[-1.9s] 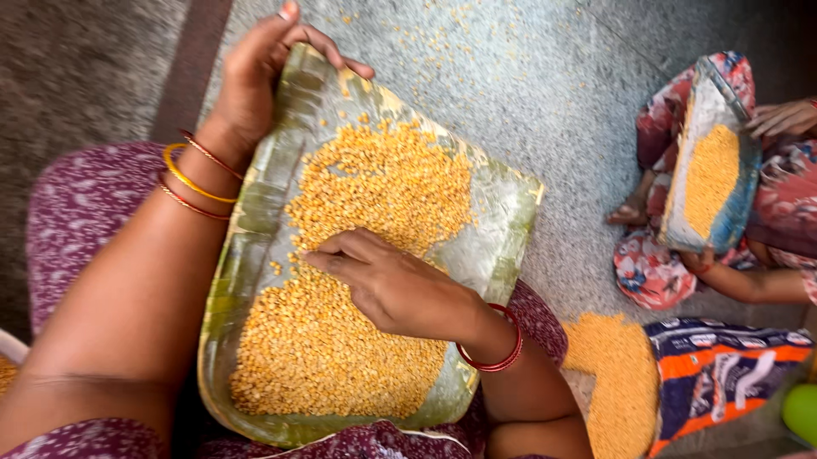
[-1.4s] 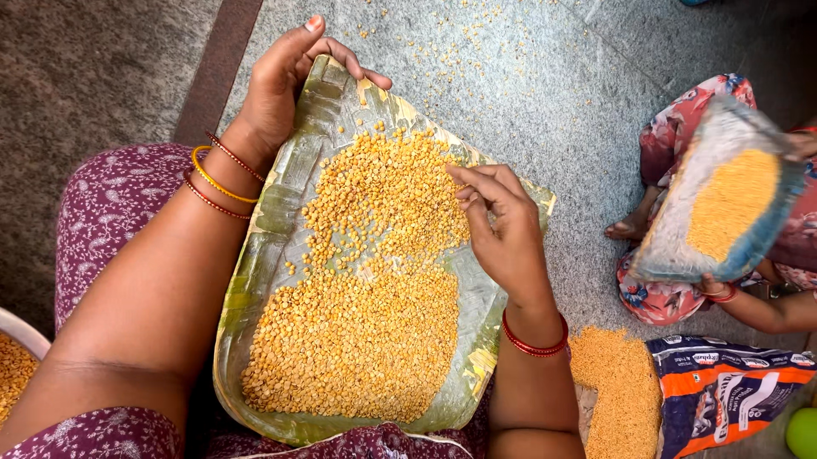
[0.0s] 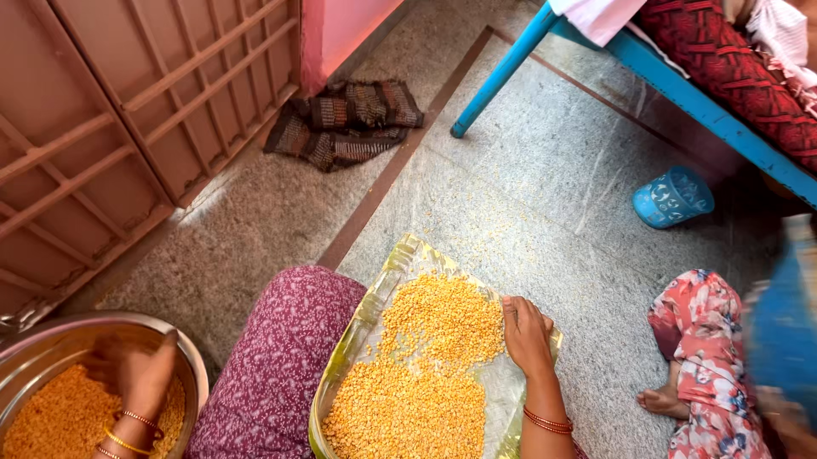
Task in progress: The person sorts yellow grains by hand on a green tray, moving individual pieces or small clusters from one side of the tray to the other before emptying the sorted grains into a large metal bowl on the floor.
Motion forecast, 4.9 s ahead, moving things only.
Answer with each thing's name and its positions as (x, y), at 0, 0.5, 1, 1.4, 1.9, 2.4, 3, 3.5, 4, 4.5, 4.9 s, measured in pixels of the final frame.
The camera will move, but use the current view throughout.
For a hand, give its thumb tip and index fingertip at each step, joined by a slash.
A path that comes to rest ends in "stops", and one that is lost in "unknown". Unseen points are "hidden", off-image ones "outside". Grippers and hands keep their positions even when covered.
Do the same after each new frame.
green woven tray: (428, 363) (426, 352) (430, 358) (427, 372) (413, 385) (416, 395) (413, 398) (410, 398) (416, 394) stops
large metal bowl: (92, 402) (166, 296) (317, 219) (402, 251) (434, 272) stops
pile of yellow grains: (415, 382) (412, 368) (418, 373) (413, 385) (401, 409) (403, 419) (406, 425) (400, 428) (401, 436) (405, 432) (402, 428)
left hand: (177, 331)/(111, 329) (267, 242)/(270, 253) (381, 250)/(376, 263) (388, 278)/(391, 283) (383, 268)/(379, 280) (389, 277)/(384, 286) (375, 271)/(378, 280) (377, 272)/(380, 281) (385, 273)/(386, 283) stops
right hand: (508, 300)/(508, 309) (511, 295)/(512, 301) (520, 299)/(518, 308) (521, 302)/(516, 302) (454, 315)/(485, 294) (423, 291)/(440, 269) (365, 392)/(372, 322) (445, 295)/(458, 263) (408, 289)/(445, 258) (426, 267)/(443, 236) (418, 309)/(444, 265)

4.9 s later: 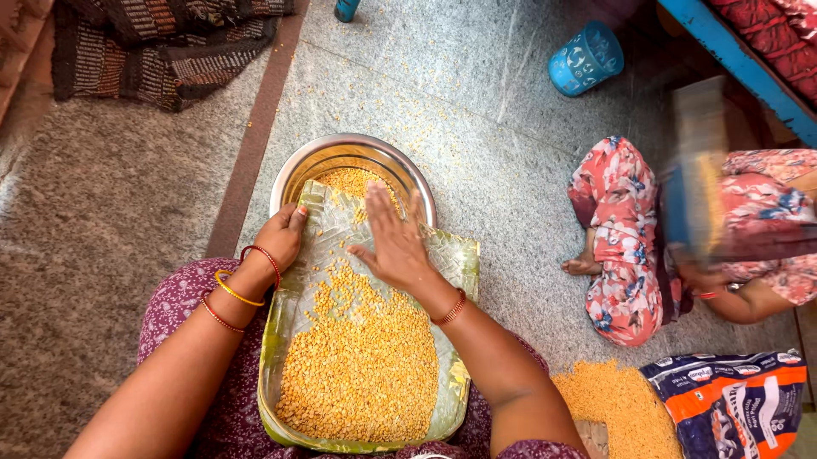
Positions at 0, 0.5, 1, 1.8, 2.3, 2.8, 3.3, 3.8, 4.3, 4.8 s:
green woven tray: (369, 321) (370, 319) (368, 319) (392, 305) (394, 307) (401, 305) (388, 309) (350, 279) (362, 247) (360, 219)
large metal bowl: (352, 201) (352, 201) (352, 201) (337, 206) (304, 197) (161, 189) (72, 225) stops
pile of yellow grains: (357, 366) (359, 367) (357, 372) (366, 364) (363, 379) (368, 373) (359, 383) (357, 365) (349, 325) (341, 294)
left hand: (306, 210)/(309, 220) (308, 210)/(309, 220) (306, 210)/(304, 220) (294, 201)/(293, 197) (259, 218)/(255, 196) (161, 263)/(134, 242) (253, 282)/(257, 261) (241, 324)/(255, 305) (267, 301)/(281, 286) (261, 263)/(275, 233)
right hand: (347, 246)/(366, 190) (351, 255)/(350, 205) (338, 265)/(385, 226) (494, 212)/(485, 224) (492, 224)/(485, 226) (500, 227)/(492, 240) (488, 231)/(478, 242) (506, 354)/(503, 325) (446, 299)/(424, 280) (357, 276)/(332, 265)

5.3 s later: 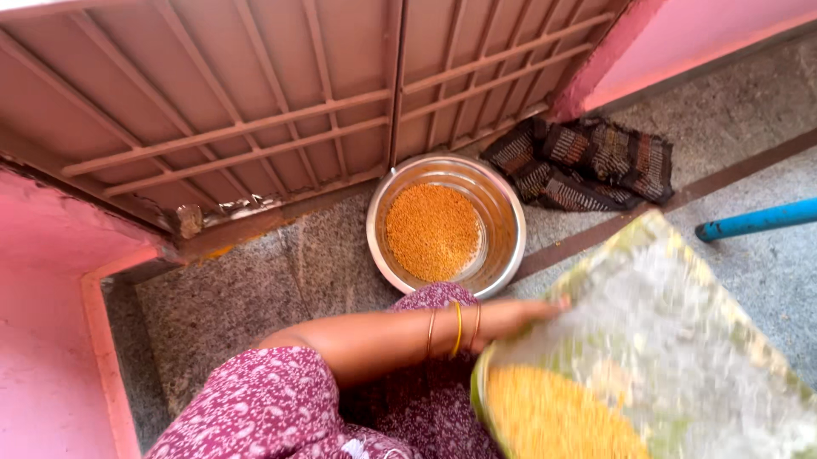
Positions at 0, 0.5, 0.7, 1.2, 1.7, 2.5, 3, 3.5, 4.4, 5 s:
green woven tray: (632, 370) (662, 367) (629, 404) (617, 443) outside outside outside outside outside outside
pile of yellow grains: (558, 418) (567, 406) (542, 447) outside outside outside outside outside outside outside
left hand: (560, 305)/(567, 324) (575, 281)/(593, 310) (532, 340)/(559, 348) (516, 346)/(533, 363) (514, 376)/(533, 382) (520, 413)/(541, 438) (512, 421)/(522, 450) (567, 373)/(555, 343) (577, 364)/(576, 378) (578, 360)/(580, 390)
right hand: (539, 428)/(515, 400) (556, 417)/(531, 389) outside/(575, 424) outside outside outside outside outside outside outside

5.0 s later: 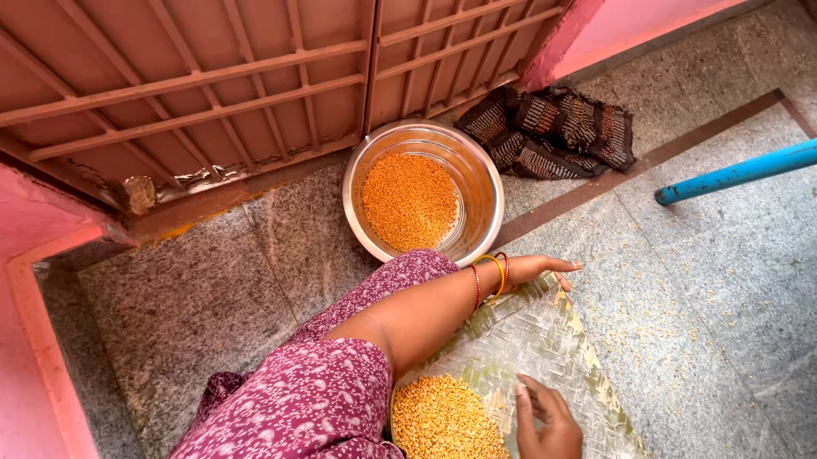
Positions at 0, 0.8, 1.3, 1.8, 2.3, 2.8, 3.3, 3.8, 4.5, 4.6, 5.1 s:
green woven tray: (511, 389) (512, 389) (515, 394) (495, 425) (500, 412) (501, 411) (505, 403) stops
pile of yellow grains: (444, 421) (448, 418) (453, 420) outside (452, 441) (454, 449) (463, 437) (459, 441) stops
left hand: (575, 266)/(569, 294) (586, 274)/(576, 294) (590, 283)/(567, 286) (576, 290)/(550, 282) (584, 284)/(557, 285) (577, 269)/(559, 283) (572, 265)/(563, 287) (571, 266)/(565, 282) (571, 266)/(569, 277) (573, 266)/(568, 277) (576, 268)/(564, 283)
right hand: (521, 391)/(519, 377) (584, 375)/(581, 368) (570, 372)/(571, 364) (584, 412)/(573, 384) (488, 426)/(456, 386) (610, 405)/(607, 383) (574, 383)/(577, 374) (556, 380)/(558, 375) (535, 382)/(536, 376) (533, 386)/(537, 380) (526, 386)/(530, 385)

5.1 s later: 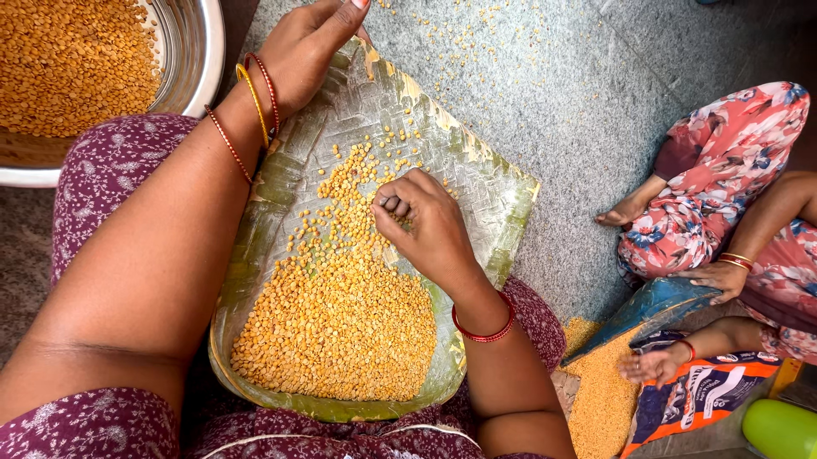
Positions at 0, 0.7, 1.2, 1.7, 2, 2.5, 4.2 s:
pile of yellow grains: (337, 319) (332, 321) (331, 323) (335, 315) (340, 311) (343, 310) (342, 303)
left hand: (356, 2)/(361, 31) (362, 1)/(358, 40) (372, 15)/(358, 51) outside/(361, 37) outside/(358, 34) outside/(360, 31) (334, 1)/(347, 23)
right hand: (376, 210)/(380, 205) (368, 184)/(364, 176) (365, 157)/(372, 149) (531, 146)/(536, 135) (470, 160)/(471, 149) (440, 169)/(424, 159) (472, 211)/(452, 189)

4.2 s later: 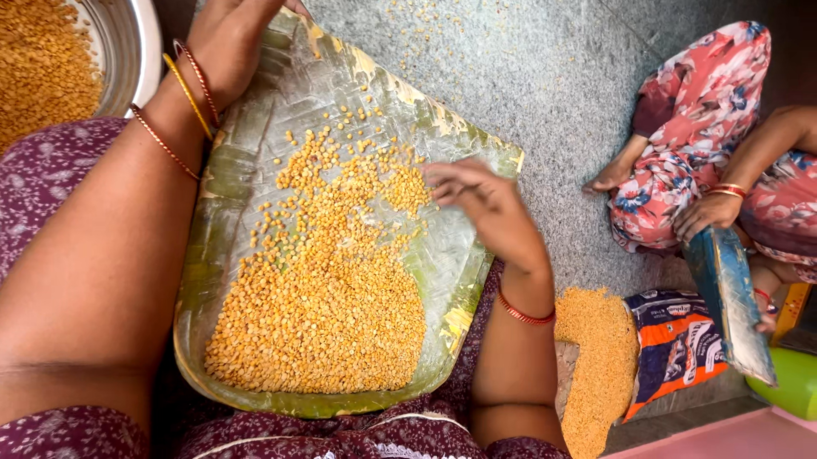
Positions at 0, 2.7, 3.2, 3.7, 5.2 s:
green woven tray: (336, 229) hidden hidden (332, 223) (329, 205)
pile of yellow grains: (322, 300) (320, 295) (316, 296) (317, 291) (323, 246)
right hand: (447, 195)/(424, 175) (382, 250)/(388, 245) (377, 255)/(378, 251) (402, 240)/(397, 231) (487, 223)/(478, 204)

